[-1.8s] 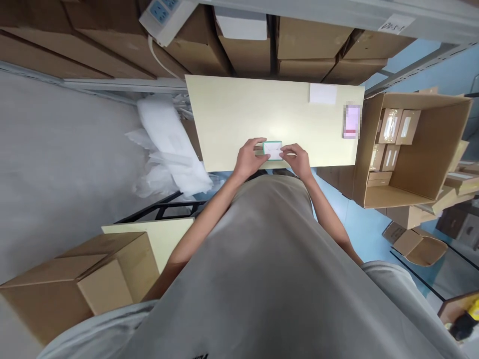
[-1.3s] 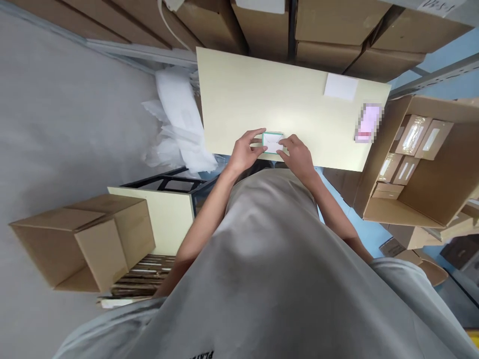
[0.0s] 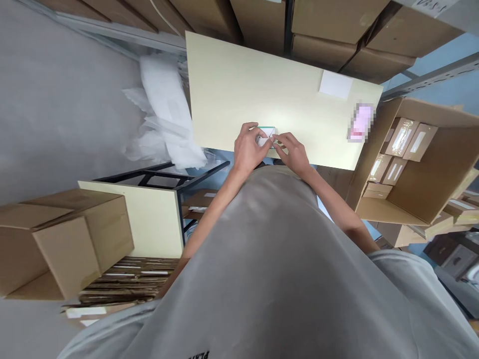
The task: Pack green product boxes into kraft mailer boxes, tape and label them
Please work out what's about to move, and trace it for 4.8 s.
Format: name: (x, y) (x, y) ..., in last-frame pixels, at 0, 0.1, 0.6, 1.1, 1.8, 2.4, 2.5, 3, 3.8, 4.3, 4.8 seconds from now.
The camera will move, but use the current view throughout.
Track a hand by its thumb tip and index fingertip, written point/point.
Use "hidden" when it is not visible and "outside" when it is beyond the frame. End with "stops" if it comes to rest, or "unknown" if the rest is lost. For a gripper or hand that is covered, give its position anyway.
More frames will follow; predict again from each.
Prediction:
green product box: (267, 136) (268, 136) (266, 139) (268, 143) (269, 143) (275, 142) (275, 141) (272, 141) (269, 145) (268, 148) (272, 143)
left hand: (269, 140)/(266, 139) (269, 140)/(266, 140) (266, 144)/(266, 140) (267, 147)/(266, 141) (267, 148)/(270, 141) (270, 148)/(278, 142) (272, 148)/(278, 142) (264, 148)/(262, 136) (259, 152)/(265, 142) (268, 158)/(275, 157) (269, 147)/(273, 143)
right hand: (271, 145)/(267, 136) (271, 145)/(268, 136) (273, 149)/(267, 142) (272, 147)/(271, 132) (271, 146)/(272, 136) (277, 134)/(278, 130) (279, 136)/(278, 131) (278, 145)/(273, 135) (267, 153)/(269, 151) (268, 156)/(270, 157) (274, 145)/(275, 146)

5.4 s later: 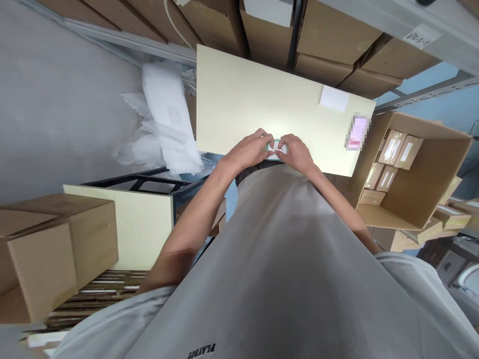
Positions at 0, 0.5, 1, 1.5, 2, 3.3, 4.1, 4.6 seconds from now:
left hand: (271, 154)/(275, 150) (268, 157)/(274, 157) (267, 160)/(274, 152) (269, 156)/(272, 149) (270, 155)/(275, 148) (274, 154)/(283, 145) (271, 145)/(278, 142) (271, 143)/(276, 140)
right hand: (276, 152)/(278, 151) (277, 155)/(276, 159) (277, 156)/(276, 157) (277, 154)/(274, 154) (278, 154)/(275, 154) (277, 157)/(280, 152) (271, 151)/(271, 151) (268, 145)/(269, 149)

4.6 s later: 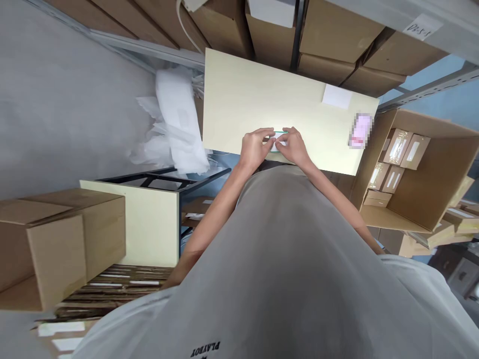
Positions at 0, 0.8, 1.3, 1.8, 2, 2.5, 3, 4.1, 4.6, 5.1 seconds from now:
left hand: (273, 139)/(278, 136) (271, 148)/(279, 141) (273, 155)/(279, 140) (272, 154)/(272, 137) (272, 154)/(273, 137) (276, 154)/(274, 134) (275, 147)/(276, 143) (277, 146)/(281, 140) (276, 146)/(282, 142) (277, 145)/(283, 146)
right hand: (271, 141)/(272, 145) (273, 151)/(275, 150) (278, 150)/(276, 139) (282, 158)/(280, 133) (281, 156)/(280, 133) (282, 157)/(280, 133) (282, 152)/(278, 131) (281, 158)/(279, 134) stops

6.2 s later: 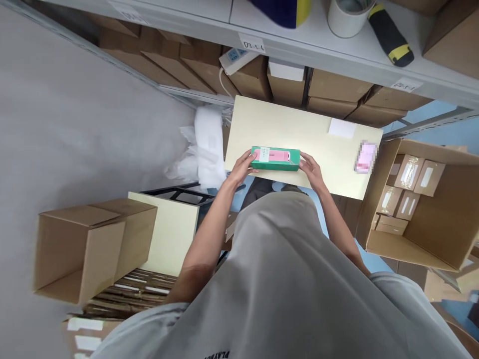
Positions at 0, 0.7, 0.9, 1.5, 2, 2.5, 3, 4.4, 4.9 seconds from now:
green product box: (275, 159) (264, 139) (249, 130) (219, 123) (186, 112) (189, 112) (189, 113) (206, 117) (192, 107)
left hand: (257, 153)/(258, 151) (260, 160)/(259, 152) (247, 151)/(247, 147) (216, 148)/(221, 142) (215, 151)/(206, 137) (203, 145)/(212, 138) (203, 142)/(207, 136) (216, 143)/(224, 139) (215, 142)/(212, 130)
right hand: (301, 163)/(298, 153) (293, 115)/(292, 117) (278, 102)/(278, 103) (258, 96)/(263, 101) (208, 92)/(238, 82) (224, 92)/(242, 87) (212, 94)/(244, 85) (236, 104)/(250, 102) (222, 101)/(244, 91)

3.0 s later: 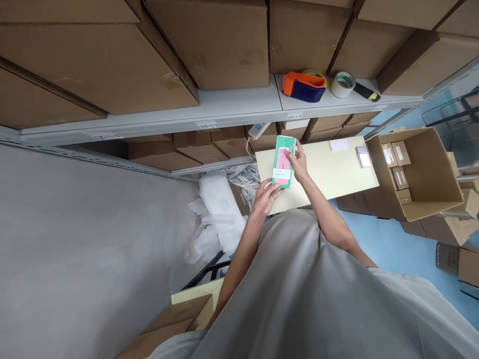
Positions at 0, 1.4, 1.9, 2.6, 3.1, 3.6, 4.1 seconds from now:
green product box: (284, 163) (291, 163) (281, 161) (286, 164) (278, 177) (275, 189) (276, 174)
left hand: (280, 183)/(272, 181) (286, 181)/(283, 178) (283, 181)/(272, 175) (274, 183)/(273, 183) (268, 183)/(276, 183) (267, 180)/(278, 180) unknown
right hand: (285, 147)/(289, 136) (299, 148)/(296, 144) (287, 150)/(290, 140) (295, 149)/(292, 149) (273, 158)/(279, 157) (277, 205)/(278, 192) (270, 165)/(271, 160)

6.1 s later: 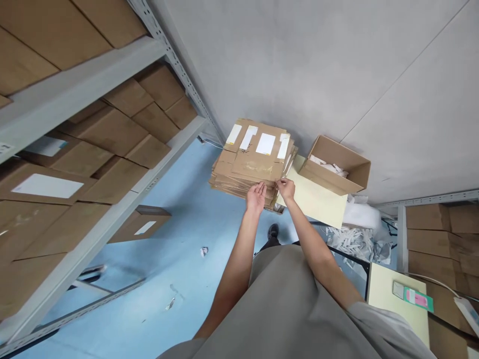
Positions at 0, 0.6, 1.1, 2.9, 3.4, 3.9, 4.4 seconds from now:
kraft mailer box with white labels: (260, 153) (324, 142) (472, 290) outside outside outside outside
left hand: (258, 186)/(257, 182) (286, 170)/(286, 167) (402, 249)/(396, 243) (413, 358)/(419, 348) outside/(412, 346) outside/(417, 358) (407, 358)/(406, 344)
right hand: (276, 179)/(275, 182) (307, 200)/(306, 203) (446, 357)/outside outside outside outside outside

